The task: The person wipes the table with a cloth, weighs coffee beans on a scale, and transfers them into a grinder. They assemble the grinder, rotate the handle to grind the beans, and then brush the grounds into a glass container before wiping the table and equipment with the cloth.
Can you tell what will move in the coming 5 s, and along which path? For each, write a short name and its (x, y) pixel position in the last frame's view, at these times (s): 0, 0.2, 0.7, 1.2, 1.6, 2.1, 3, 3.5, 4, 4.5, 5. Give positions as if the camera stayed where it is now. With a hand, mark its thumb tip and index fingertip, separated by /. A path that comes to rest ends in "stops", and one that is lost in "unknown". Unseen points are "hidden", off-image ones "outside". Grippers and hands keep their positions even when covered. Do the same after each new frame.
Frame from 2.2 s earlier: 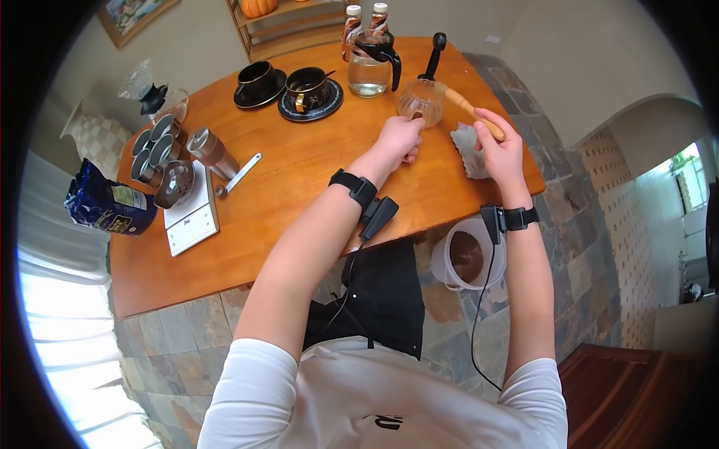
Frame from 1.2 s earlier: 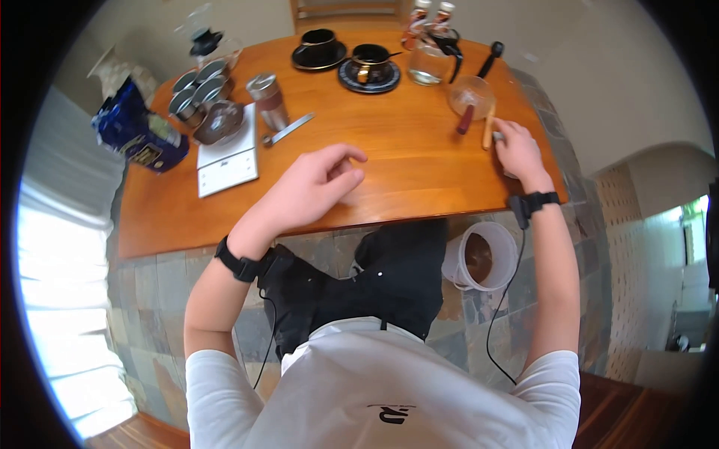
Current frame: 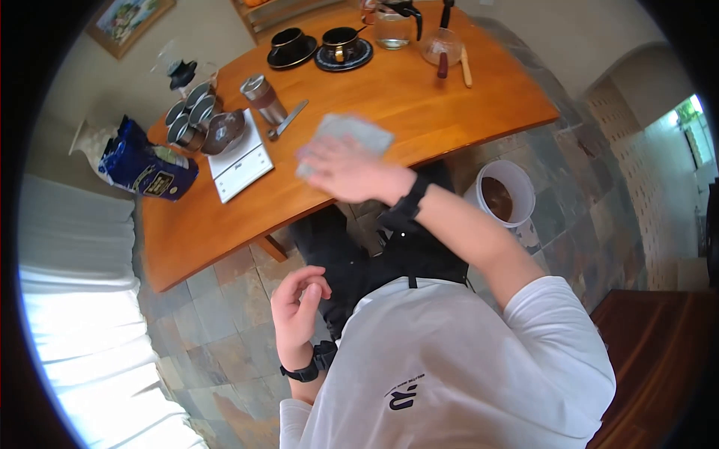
gray cleaning cloth: (348, 140) (430, 103) (393, 139) (535, 76) (507, 81) stops
blue coffee bean bag: (148, 166) (148, 166) (148, 166) (148, 166) (148, 166) (147, 164) (160, 171) (159, 173) (156, 185) (162, 193) (163, 205)
left hand: (317, 283)/(321, 271) (293, 265)/(298, 254) (248, 215)/(247, 208) (238, 217)/(236, 210) (206, 209)/(201, 202) (101, 131)/(101, 134) (129, 157)/(136, 155) (147, 163)/(148, 168) (119, 190)/(121, 185) (139, 211)/(141, 206) (162, 234)/(166, 235)
right hand: (314, 184)/(305, 156) (398, 116)/(398, 91) (366, 176)/(356, 148) (546, 58)/(540, 57) (489, 79)/(485, 73) (432, 102)/(444, 121) (429, 102)/(433, 125) (429, 107)/(435, 126) (428, 106)/(431, 126) (447, 94)/(444, 117) (437, 99)/(438, 121)

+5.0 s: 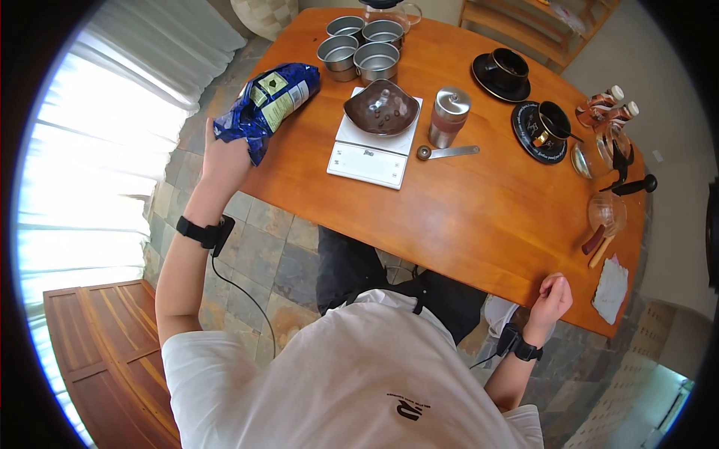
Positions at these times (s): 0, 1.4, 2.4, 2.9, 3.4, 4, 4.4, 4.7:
blue coffee bean bag: (267, 106) (270, 94) (289, 74) (285, 74) (285, 74) (285, 69) stops
left hand: (246, 150)/(250, 150) (233, 79)/(244, 75) (247, 47)/(267, 39) (243, 52)/(263, 42) (253, 44)/(270, 35) (252, 20)/(260, 20) outside outside
right hand: (564, 276)/(546, 289) (553, 273)/(544, 285) (549, 274)/(540, 285) stops

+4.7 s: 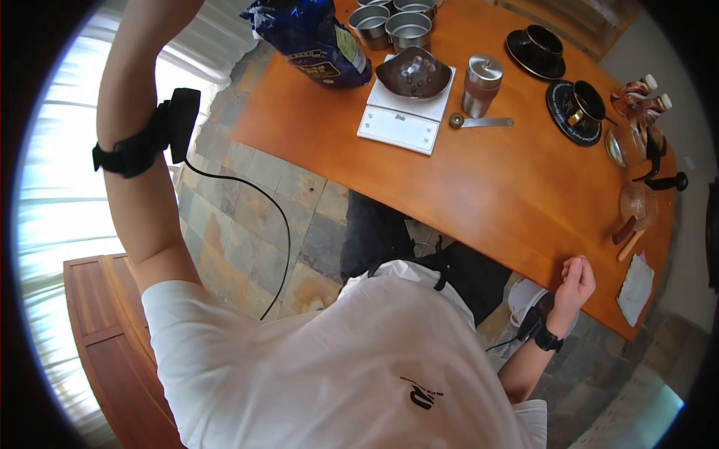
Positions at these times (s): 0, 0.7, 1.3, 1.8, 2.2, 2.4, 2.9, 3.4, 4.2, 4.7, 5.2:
steel hand grinder with brown grip: (481, 86) (481, 86) (481, 86) (481, 86) (481, 86) (485, 83) (481, 87) (518, 135) (521, 158) (523, 163) (522, 171)
round steel grinder lid: (485, 68) (485, 68) (485, 68) (485, 68) (485, 68) (488, 69) (485, 68) (530, 122) (531, 147) (535, 150) (552, 150)
left hand: outside (411, 69)/(415, 66) (426, 63)/(423, 59) (420, 61)/(422, 61) (487, 94)/(479, 46) (496, 102)/(478, 43) (499, 105)/(477, 66) (534, 161)/(528, 111) (522, 187)/(529, 140) (516, 187)/(529, 153) (510, 189)/(529, 154)
right hand: (575, 258)/(566, 268) (578, 258)/(568, 267) (577, 258)/(567, 267) (578, 256)/(569, 265) (572, 255)/(568, 265) (571, 256)/(568, 266) (569, 259)/(567, 270) (565, 258)/(563, 267) (505, 156)/(525, 124) (507, 165)/(527, 128) (539, 166)/(547, 117)

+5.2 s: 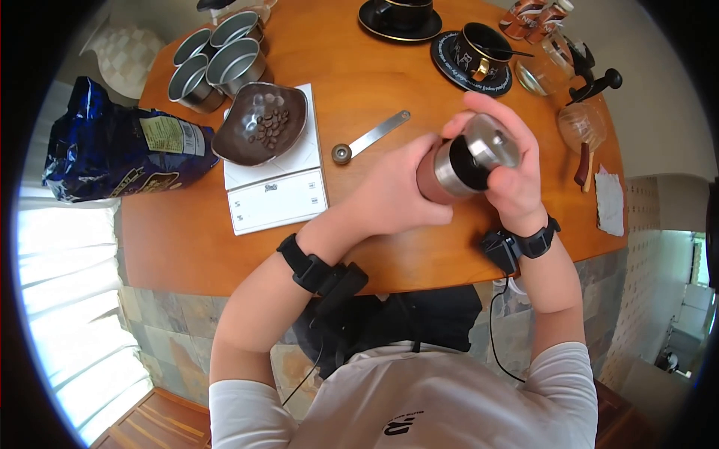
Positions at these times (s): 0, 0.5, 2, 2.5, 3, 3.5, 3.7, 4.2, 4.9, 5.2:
steel hand grinder with brown grip: (449, 172) (442, 171) (443, 158) (442, 146) (448, 151) (446, 148) (448, 146) (441, 143) (432, 137) (433, 136)
round steel grinder lid: (493, 141) (486, 101) hidden hidden hidden hidden hidden hidden hidden hidden
left hand: (448, 210)/(450, 149) (445, 198)/(443, 155) (449, 190)/(433, 128) (436, 188)/(423, 126) (434, 187)/(428, 146) (434, 187)/(427, 149) (435, 188)/(429, 144) (437, 182)/(419, 119) (434, 174)/(415, 118) (434, 174)/(416, 120)
right hand: (487, 178)/(464, 95) (472, 100)/(480, 91) (364, 52)/(365, 42) (260, 136)/(250, 118) (262, 140)/(254, 134) (263, 133)/(256, 128) (268, 133)/(263, 129) (247, 94)/(247, 90) (441, 108)/(442, 105) (431, 111)/(433, 110)

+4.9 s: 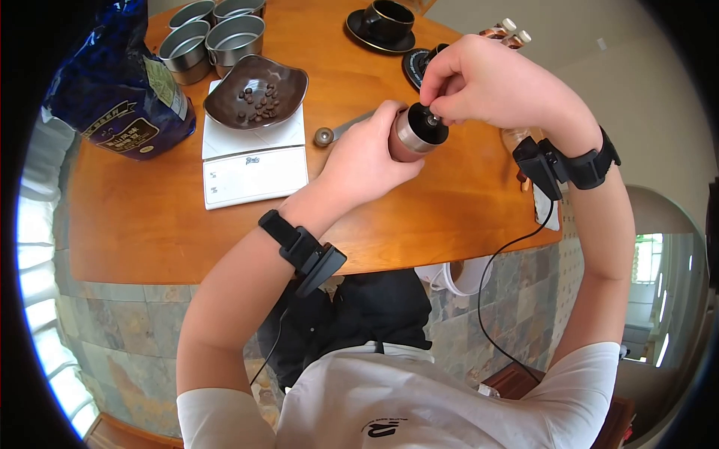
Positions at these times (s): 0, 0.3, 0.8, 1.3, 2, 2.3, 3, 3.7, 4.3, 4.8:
left hand: (418, 162)/(406, 114) (419, 162)/(407, 116) (419, 167)/(406, 117) (412, 168)/(406, 145) (413, 170)/(408, 140) (414, 172)/(410, 137) (416, 168)/(407, 130) (419, 167)/(405, 121) stops
right hand: (446, 105)/(443, 103) (440, 104)/(437, 105) (268, 78)/(272, 66) (269, 115)/(265, 97) (252, 115)/(244, 99) (249, 118)/(242, 110) (256, 92)/(257, 83) (438, 105)/(434, 96) (454, 125)/(437, 113) (444, 65)/(431, 59)

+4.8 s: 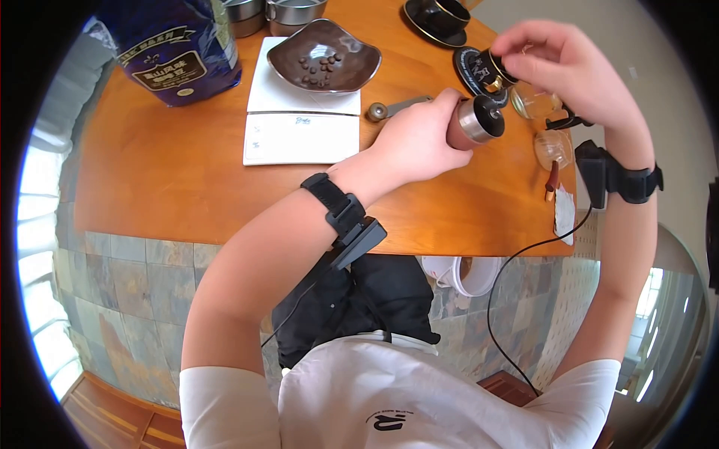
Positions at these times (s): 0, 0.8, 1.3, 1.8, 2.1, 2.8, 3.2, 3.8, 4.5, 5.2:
left hand: (467, 154)/(458, 107) (459, 153)/(460, 133) (460, 154)/(457, 132) (464, 152)/(456, 134) (463, 152)/(454, 138) (473, 155)/(461, 113) (467, 155)/(456, 112) (465, 153)/(456, 110) (463, 153)/(460, 122) (462, 154)/(460, 125)
right hand: (512, 60)/(498, 53) (330, 80)/(323, 56) (315, 72)/(308, 65) (322, 69)/(316, 62) (324, 72)/(321, 64) (498, 55)/(491, 46) (503, 101)/(498, 98) (435, 41)/(433, 40) (319, 59)/(306, 61) (322, 69)/(312, 67)

